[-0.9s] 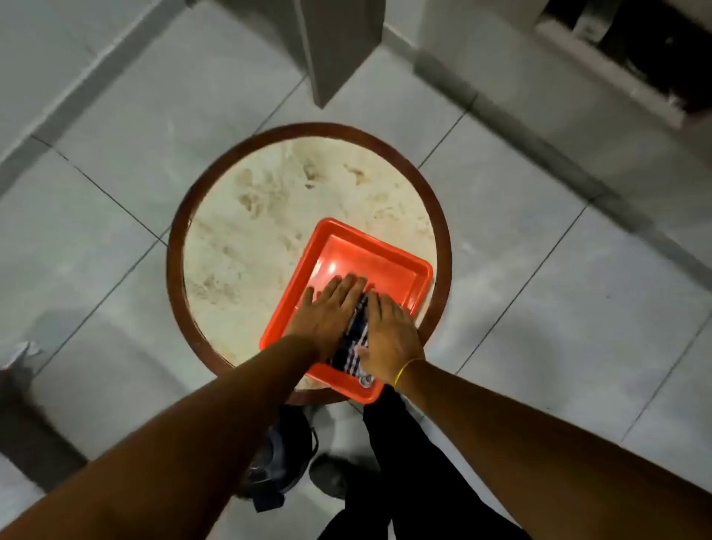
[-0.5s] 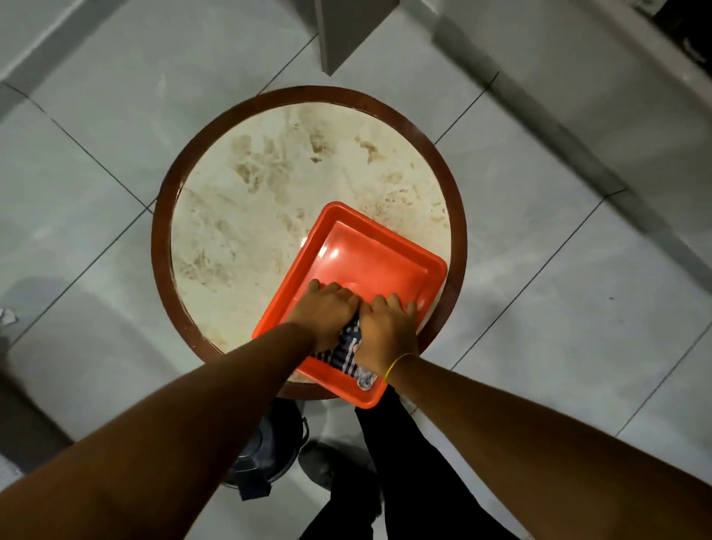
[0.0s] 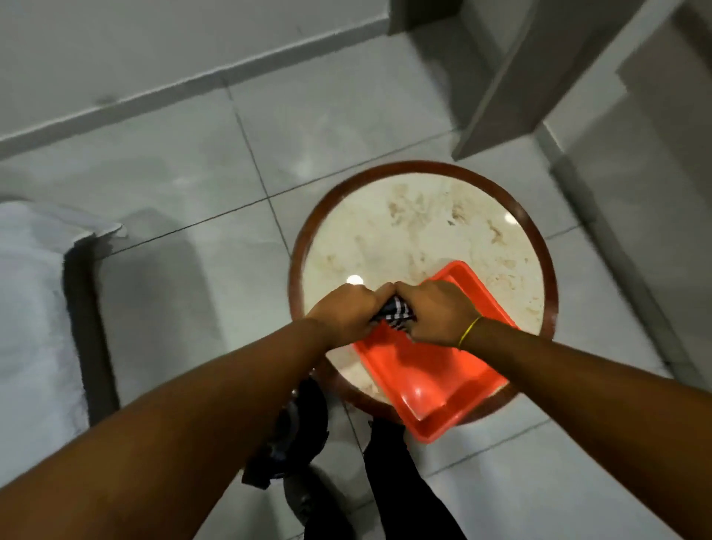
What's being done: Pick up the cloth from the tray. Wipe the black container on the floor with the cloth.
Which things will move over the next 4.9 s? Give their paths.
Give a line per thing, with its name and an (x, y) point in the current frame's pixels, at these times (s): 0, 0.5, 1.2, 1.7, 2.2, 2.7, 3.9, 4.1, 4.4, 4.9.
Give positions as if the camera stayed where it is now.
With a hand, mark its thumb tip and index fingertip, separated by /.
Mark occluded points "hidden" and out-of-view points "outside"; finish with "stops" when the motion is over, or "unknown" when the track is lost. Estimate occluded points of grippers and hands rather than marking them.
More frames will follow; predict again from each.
black and white checkered cloth: (394, 312) (208, 359) (252, 424) (263, 430) (261, 427) (228, 396) (254, 409) (275, 384) (287, 388) (284, 403)
left hand: (375, 317)/(387, 291) (200, 372)/(201, 346) (234, 450)/(215, 445) (225, 460)/(250, 458) (226, 467)/(252, 468) (229, 475)/(251, 475) (230, 468)/(246, 474) (230, 469)/(246, 473) stops
right hand: (402, 321)/(396, 296) (229, 355)/(211, 350) (253, 445)/(236, 409) (263, 469)/(234, 449) (278, 460)/(248, 463) (202, 431)/(210, 408) (245, 443)/(224, 424) (246, 386)/(259, 363) (257, 378)/(283, 355) unknown

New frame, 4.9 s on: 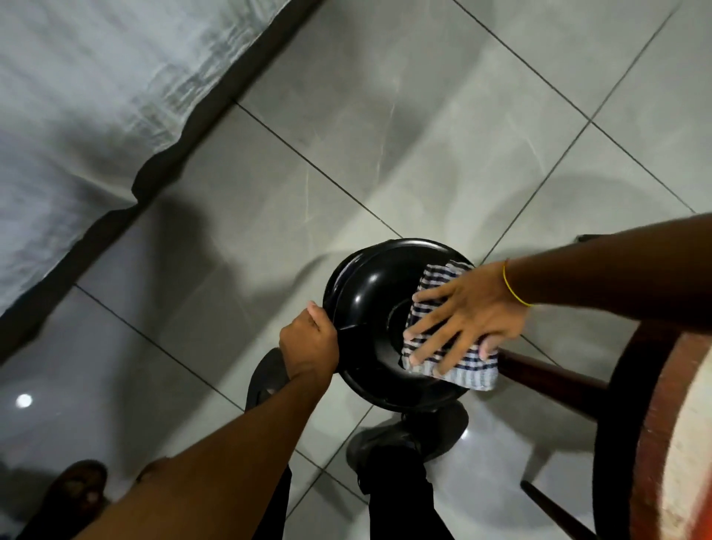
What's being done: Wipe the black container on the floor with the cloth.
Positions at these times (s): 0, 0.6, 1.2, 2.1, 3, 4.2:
black and white checkered cloth: (438, 330) (417, 344) (431, 323) (388, 369) (456, 332) (455, 350)

